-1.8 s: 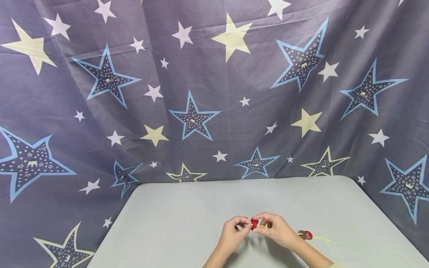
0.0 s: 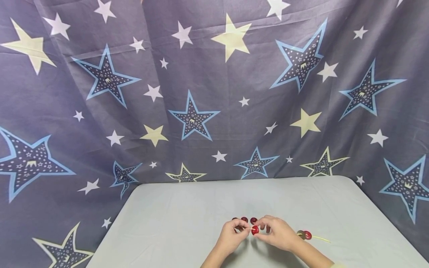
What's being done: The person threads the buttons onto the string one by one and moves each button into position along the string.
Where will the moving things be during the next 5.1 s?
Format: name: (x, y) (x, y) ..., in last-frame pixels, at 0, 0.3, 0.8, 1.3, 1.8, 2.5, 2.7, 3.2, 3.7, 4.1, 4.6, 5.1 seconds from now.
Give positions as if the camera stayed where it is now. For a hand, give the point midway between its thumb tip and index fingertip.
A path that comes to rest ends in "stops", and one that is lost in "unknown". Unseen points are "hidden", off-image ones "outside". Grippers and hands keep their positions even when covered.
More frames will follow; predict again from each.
bright red button: (255, 230) (258, 230) (263, 231) (268, 232) (273, 232) (277, 233) (278, 233) (281, 233) (285, 233) (288, 233) (290, 234) (293, 234)
yellow string: (315, 237) (314, 237) (256, 230) (260, 231) (263, 231) (266, 232) (267, 233) (270, 233) (274, 232) (276, 233) (280, 233) (281, 233)
right hand: (250, 230) (253, 230) (258, 232) (263, 232) (267, 232) (271, 233) (272, 233) (275, 234) (279, 233) (282, 234) unknown

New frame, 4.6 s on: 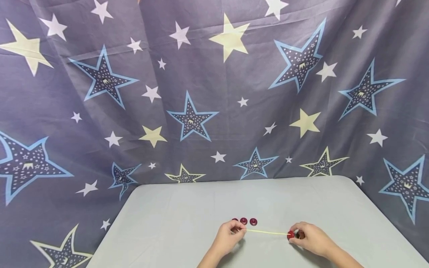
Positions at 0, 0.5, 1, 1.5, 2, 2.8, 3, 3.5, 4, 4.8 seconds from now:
yellow string: (279, 234) (280, 234) (281, 234) (281, 234) (282, 233) (280, 234) (277, 233) (269, 234) (252, 231) (249, 231)

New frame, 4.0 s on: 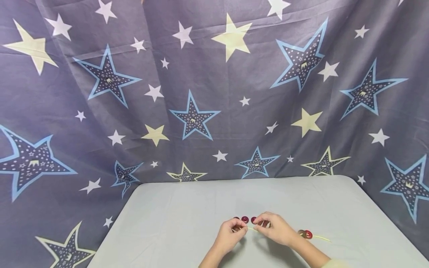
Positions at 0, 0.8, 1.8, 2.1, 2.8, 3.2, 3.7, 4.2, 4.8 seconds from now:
yellow string: (253, 229) (251, 229) (261, 229) stops
left hand: (242, 227) (243, 228) (243, 229) (241, 227) (233, 220) stops

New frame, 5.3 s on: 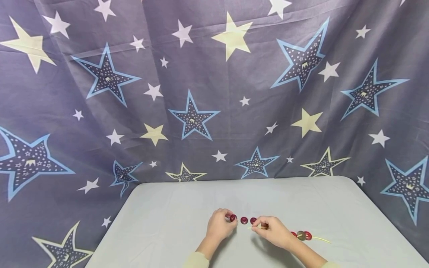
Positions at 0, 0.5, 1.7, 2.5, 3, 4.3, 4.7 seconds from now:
dark red button: (233, 217) (232, 218) (239, 221) (245, 223) stops
left hand: (230, 219) (229, 218) (235, 220) (240, 223) stops

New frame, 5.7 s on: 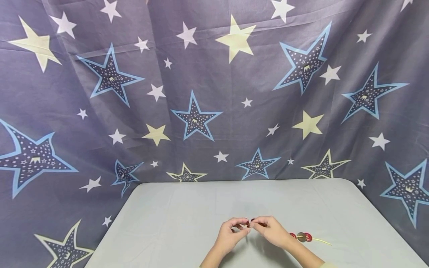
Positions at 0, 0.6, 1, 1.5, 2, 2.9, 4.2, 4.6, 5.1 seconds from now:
dark red button: (249, 225) (249, 227) (250, 228) (251, 229) (250, 229) (249, 227) (254, 230) (256, 230) (259, 231)
yellow string: (298, 237) (298, 238) (298, 238) (298, 238) (298, 238) (298, 238) (249, 229) stops
right hand: (246, 224) (246, 226) (246, 226) (247, 226) (247, 225) (244, 227) (249, 229) (252, 229) (254, 230)

